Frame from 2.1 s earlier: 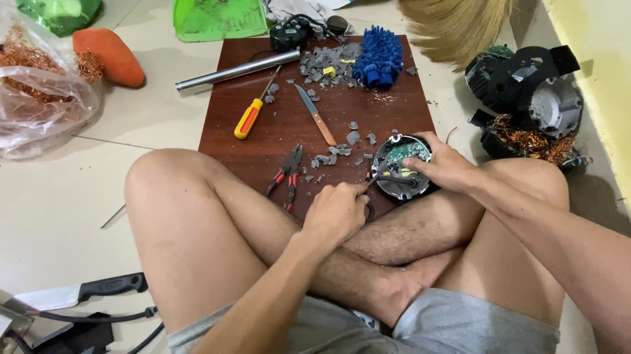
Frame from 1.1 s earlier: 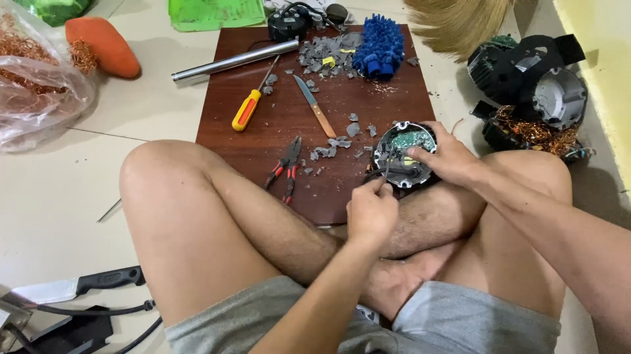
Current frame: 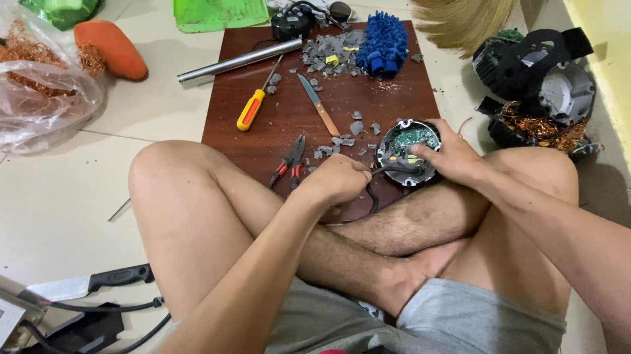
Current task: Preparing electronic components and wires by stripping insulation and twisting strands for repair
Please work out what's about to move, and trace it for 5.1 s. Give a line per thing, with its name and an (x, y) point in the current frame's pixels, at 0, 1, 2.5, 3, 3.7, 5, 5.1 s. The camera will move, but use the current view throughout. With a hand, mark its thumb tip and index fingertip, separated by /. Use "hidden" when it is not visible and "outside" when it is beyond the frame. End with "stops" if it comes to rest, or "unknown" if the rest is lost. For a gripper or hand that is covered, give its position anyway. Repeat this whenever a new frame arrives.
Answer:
round black housing with green circuit board: (409, 152) (414, 149) (413, 148) (414, 140) (420, 74) (449, 112) (449, 112)
thin screwdriver with dark blue handle: (375, 172) (398, 183) (401, 170) (376, 157) (354, 153) (335, 147) (327, 148)
small copper wire coil: hidden (370, 168) hidden hidden hidden (383, 132) (378, 136)
left hand: (369, 182)/(371, 181) (401, 197)/(405, 193) (399, 179)/(407, 173) (371, 161)/(371, 158) (351, 176)/(352, 165) (338, 178)/(336, 171) (342, 180)/(341, 174)
right hand: (407, 148)/(421, 123) (414, 147)/(425, 120) (417, 142)/(434, 124) (417, 143)/(436, 126) (433, 96)/(423, 60) (390, 142)/(388, 133) (387, 146)/(386, 138)

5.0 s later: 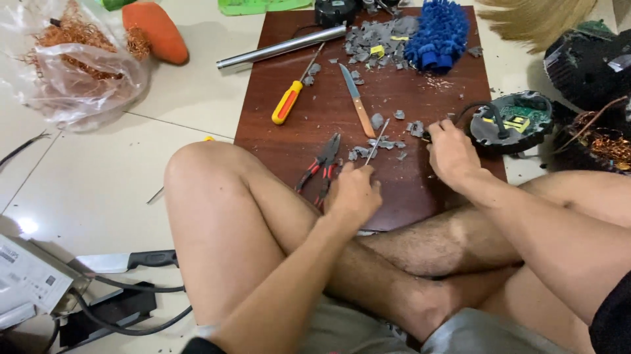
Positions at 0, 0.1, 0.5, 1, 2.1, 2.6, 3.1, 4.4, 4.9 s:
small copper wire coil: (427, 139) (421, 143) (403, 168) (406, 193) (405, 197) (394, 194) (395, 188) (401, 203) (392, 204)
left hand: (373, 186)/(370, 176) (377, 188)/(375, 181) (390, 190)/(388, 178) (399, 198)/(395, 192) (394, 194)/(395, 184) (382, 186)/(381, 189) (387, 192)/(391, 181) (392, 197)/(390, 204) (382, 197)/(383, 202)
right hand: (432, 146)/(430, 135) (428, 150)/(428, 142) (413, 167)/(413, 166) (411, 183)/(405, 189) (408, 187)/(403, 194) (402, 196)/(397, 201) (407, 179)/(402, 180) (408, 183)/(402, 192) (409, 177)/(404, 185)

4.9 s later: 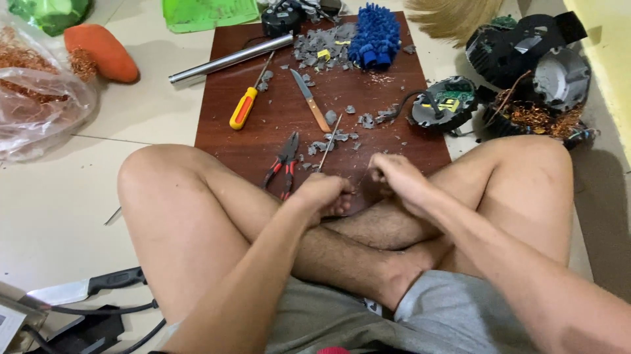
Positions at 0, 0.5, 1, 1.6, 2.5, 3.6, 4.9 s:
small copper wire coil: (354, 187) (348, 169) (359, 175) (351, 169) (344, 181) (350, 170) (332, 140)
left hand: (348, 185)/(349, 190) (344, 174)/(348, 168) (357, 178)/(350, 180) (344, 168)/(345, 170) (343, 181)/(343, 187) (346, 170)/(348, 175) (323, 138)/(330, 140)
right hand: (369, 164)/(366, 173) (380, 158)/(376, 150) (364, 170)/(361, 179) (365, 176)/(364, 187) (372, 172)/(371, 177) (363, 183)/(362, 187) (364, 177)/(363, 174)

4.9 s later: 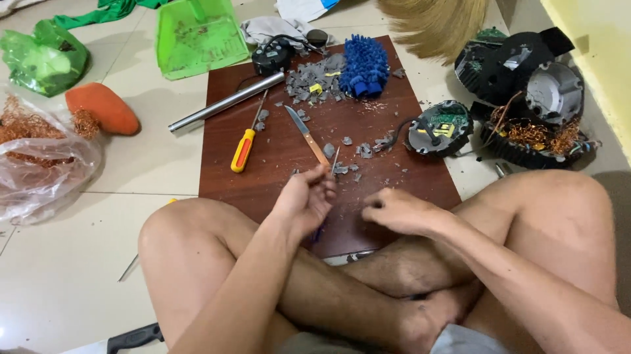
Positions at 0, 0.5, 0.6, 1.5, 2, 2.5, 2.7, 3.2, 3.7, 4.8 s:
small copper wire coil: (330, 172) (357, 194) (358, 195) (352, 198) (370, 207) (353, 196) (351, 192) (373, 215) (345, 198) (354, 209)
left hand: (321, 172)/(328, 173) (353, 204)/(352, 201) (355, 204)/(350, 203) (346, 199)/(349, 208) (355, 197)/(355, 204) (347, 198)/(344, 198) (348, 192)/(349, 197) (364, 207)/(362, 215) (346, 202)/(346, 210) (353, 207)/(354, 220)
right hand: (365, 208)/(365, 203) (373, 202)/(366, 200) (371, 207)/(370, 208) (362, 219)/(359, 209) (378, 187)/(374, 193) (362, 204)/(365, 214) (362, 209)/(353, 206) (375, 199)/(374, 201) (385, 173)/(378, 161) (365, 198)/(365, 210)

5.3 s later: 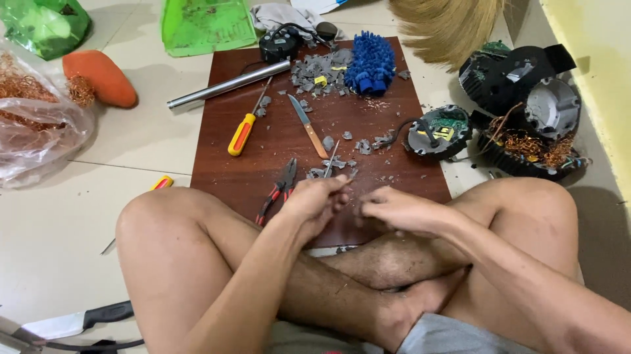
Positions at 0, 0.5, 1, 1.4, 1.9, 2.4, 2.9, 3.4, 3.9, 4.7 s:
small copper wire coil: (351, 178) (366, 217) (349, 182) (331, 187) (350, 185) (351, 182) (367, 223) (349, 179) (345, 177) (358, 194)
left hand: (346, 182)/(348, 192) (358, 208)/(355, 215) (343, 181)/(348, 186) (328, 187)/(334, 197) (342, 183)/(344, 187) (344, 179)/(349, 193) (358, 210)/(355, 222) (343, 180)/(346, 186) (336, 173)/(345, 185) (364, 204)/(356, 190)
right hand: (361, 204)/(354, 213) (373, 182)/(368, 187) (383, 189)/(379, 192) (363, 201)/(362, 212) (354, 189)/(349, 190) (358, 203)/(351, 204) (368, 193)/(367, 204) (364, 187)/(363, 194) (377, 228)/(376, 230) (356, 189)/(370, 201)

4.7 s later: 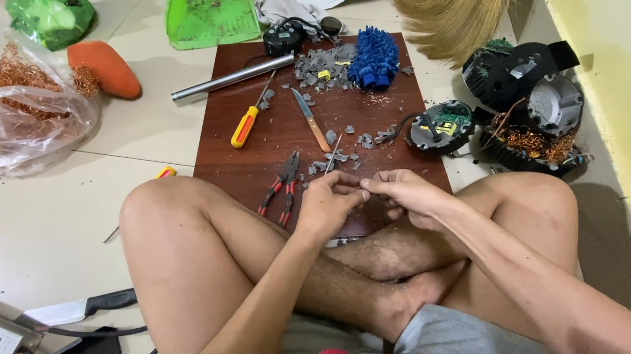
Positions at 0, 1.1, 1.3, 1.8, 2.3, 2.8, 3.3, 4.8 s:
small copper wire coil: (361, 187) (371, 208) (349, 176) (365, 193) (361, 197) (353, 191) (355, 198) (360, 191)
left hand: (367, 196)/(359, 183) (364, 202)/(368, 205) (348, 180)/(352, 187) (352, 180)/(354, 188) (359, 201)/(356, 195) (353, 195)/(351, 196) (350, 195)/(353, 209) (356, 186)/(356, 200)
right hand: (359, 182)/(373, 194) (371, 188)/(369, 193) (370, 208)/(369, 206) (391, 191)/(383, 188) (359, 192)/(360, 202) (364, 190)/(370, 203) (367, 193)/(364, 200) (388, 179)/(380, 168)

